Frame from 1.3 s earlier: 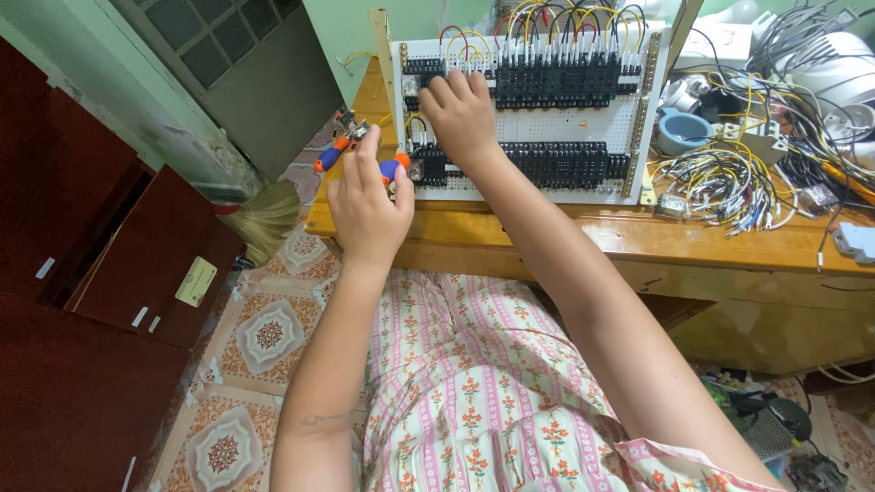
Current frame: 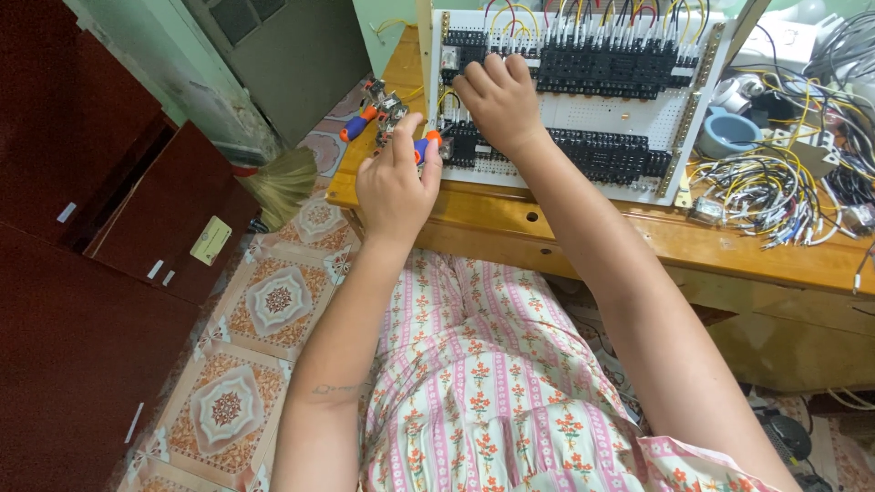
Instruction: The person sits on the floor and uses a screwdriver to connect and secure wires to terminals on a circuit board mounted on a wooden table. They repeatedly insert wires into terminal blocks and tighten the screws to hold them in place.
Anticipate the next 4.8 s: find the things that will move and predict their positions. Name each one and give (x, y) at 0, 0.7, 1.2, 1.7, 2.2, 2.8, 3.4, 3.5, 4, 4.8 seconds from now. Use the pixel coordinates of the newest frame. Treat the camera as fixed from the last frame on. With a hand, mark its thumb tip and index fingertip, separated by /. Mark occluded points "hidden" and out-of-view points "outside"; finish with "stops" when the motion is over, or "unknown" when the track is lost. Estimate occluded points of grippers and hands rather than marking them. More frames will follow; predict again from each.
blue and orange screwdriver: (425, 146) (433, 148) (433, 146) (452, 147) (460, 148) (443, 152) (420, 153) (422, 153) (428, 151) (441, 145)
short yellow jumper wire: hidden (652, 75) (740, 85) hidden hidden hidden hidden hidden hidden hidden
left hand: (435, 142)/(418, 118) (438, 154)/(427, 120) (438, 154)/(433, 132) (455, 154)/(457, 133) (464, 155)/(453, 121) (446, 160)/(439, 138) (421, 158)/(414, 139) (424, 158)/(414, 138) (431, 158)/(423, 133) (451, 140)/(436, 123)
right hand: (476, 70)/(470, 88) (683, 63)/(674, 68) (729, 100)/(734, 91) (474, 114)/(474, 113) (473, 106)/(474, 111) (726, 98)/(726, 97) (794, 193)/(777, 205) (813, 181)/(812, 180) (500, 114)/(497, 110) (461, 107)/(465, 116)

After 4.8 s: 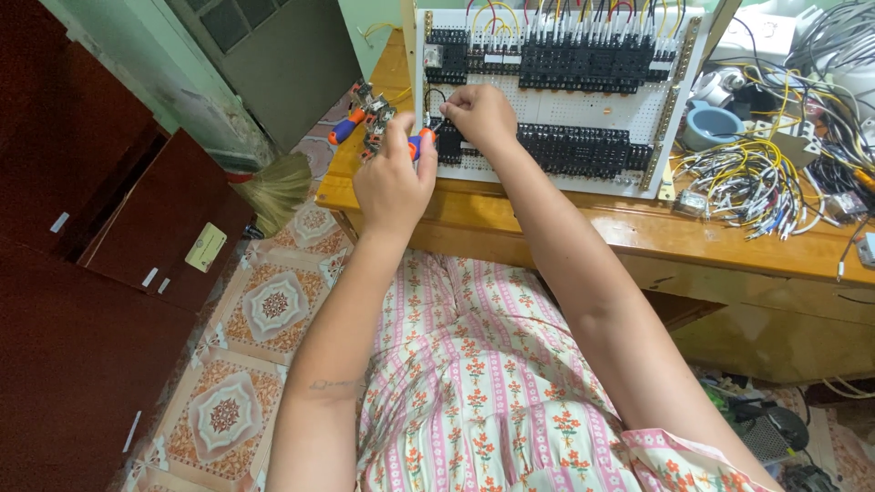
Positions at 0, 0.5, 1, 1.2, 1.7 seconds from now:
blue and orange screwdriver: (418, 142) (411, 144) (401, 151) stops
left hand: (428, 137)/(412, 121) (413, 144)/(404, 139) (402, 152)/(393, 146) (402, 152)/(395, 148) (405, 154)/(398, 153)
right hand: (442, 105)/(446, 114) (445, 93)/(449, 98) (431, 110)/(436, 99) stops

